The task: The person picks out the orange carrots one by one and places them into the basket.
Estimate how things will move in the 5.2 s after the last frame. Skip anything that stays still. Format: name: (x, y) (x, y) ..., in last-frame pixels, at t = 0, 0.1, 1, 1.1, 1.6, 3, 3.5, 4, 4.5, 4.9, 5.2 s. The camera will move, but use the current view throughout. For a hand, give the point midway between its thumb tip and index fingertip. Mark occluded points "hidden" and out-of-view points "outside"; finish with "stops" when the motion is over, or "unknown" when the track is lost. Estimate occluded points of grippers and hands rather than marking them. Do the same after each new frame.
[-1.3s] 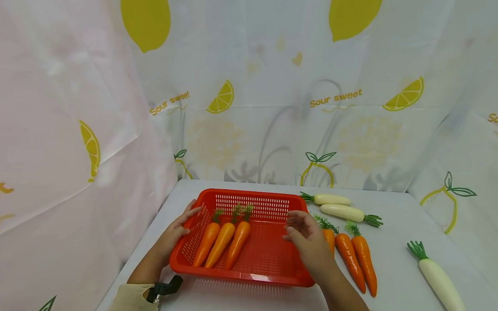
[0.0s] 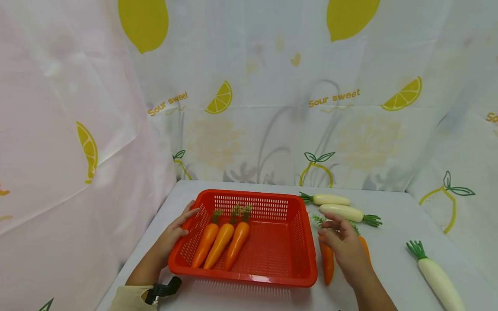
orange carrot with green top: (364, 249) (364, 249) (364, 249) (364, 249) (364, 249) (364, 249) (362, 260) (361, 259) (364, 257) stops
right hand: (320, 222) (322, 223) (332, 229) (334, 229) (342, 233) (361, 239) (359, 246) (360, 250) (363, 256) (365, 256) (367, 255)

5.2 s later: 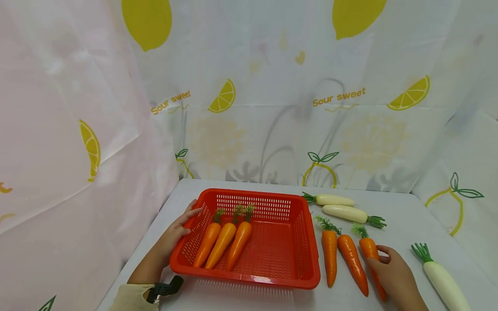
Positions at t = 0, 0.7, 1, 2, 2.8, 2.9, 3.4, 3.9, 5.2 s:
orange carrot with green top: (372, 261) (366, 258) (367, 257) (359, 252) (349, 250) (348, 250) (344, 249) (334, 247) (312, 242)
right hand: (371, 257) (367, 250) (369, 247) (362, 237) (351, 236) (350, 235) (343, 233) (333, 230) (310, 224)

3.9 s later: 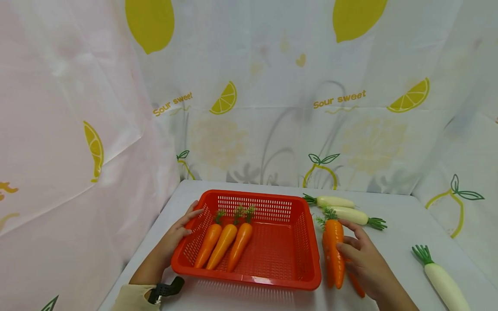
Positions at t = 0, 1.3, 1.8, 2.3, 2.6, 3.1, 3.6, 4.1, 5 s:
orange carrot with green top: (335, 248) (313, 242) (306, 240) (298, 239) (292, 238) (282, 238) (277, 234) (273, 225) (264, 232)
right hand: (334, 232) (310, 226) (302, 223) (294, 223) (288, 222) (277, 223) (272, 219) (270, 213) (257, 222)

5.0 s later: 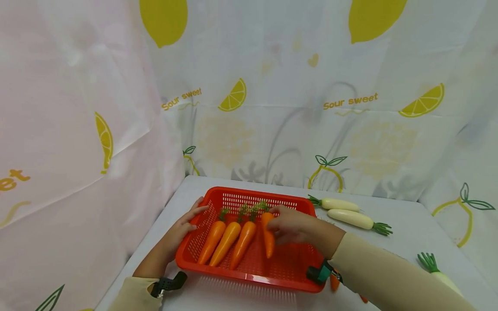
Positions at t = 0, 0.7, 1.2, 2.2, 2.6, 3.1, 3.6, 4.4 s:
orange carrot with green top: (268, 232) (262, 238) (258, 242) (265, 245) stops
right hand: (262, 221) (259, 226) (260, 228) (278, 212) (296, 215) (312, 223) (335, 231) (354, 242)

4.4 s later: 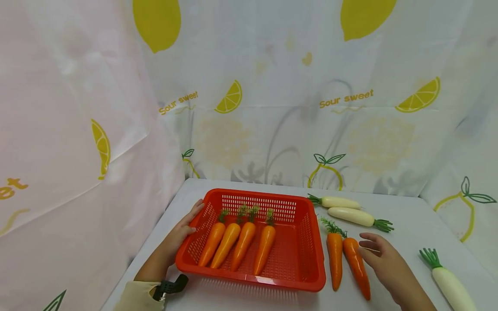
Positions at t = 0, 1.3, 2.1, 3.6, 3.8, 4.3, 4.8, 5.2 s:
orange carrot with green top: (355, 263) (355, 263) (359, 262) (364, 253) (362, 251) (359, 249) (350, 251) (349, 250)
right hand: (354, 240) (351, 252) (352, 259) (361, 249) (360, 247) (355, 244) (345, 243) (340, 238)

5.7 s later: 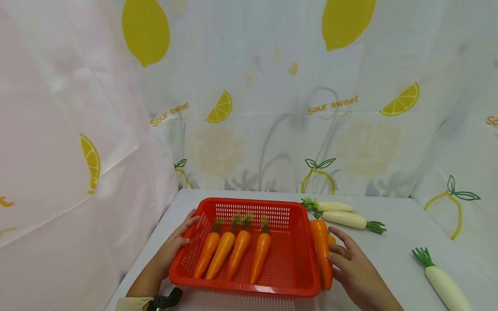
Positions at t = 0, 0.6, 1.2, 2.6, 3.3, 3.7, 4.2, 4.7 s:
orange carrot with green top: (321, 248) (311, 244) (296, 242) (273, 240) (272, 252) (282, 255) stops
right hand: (324, 238) (313, 233) (297, 231) (271, 232) (271, 236) (269, 235) (270, 231) (276, 225)

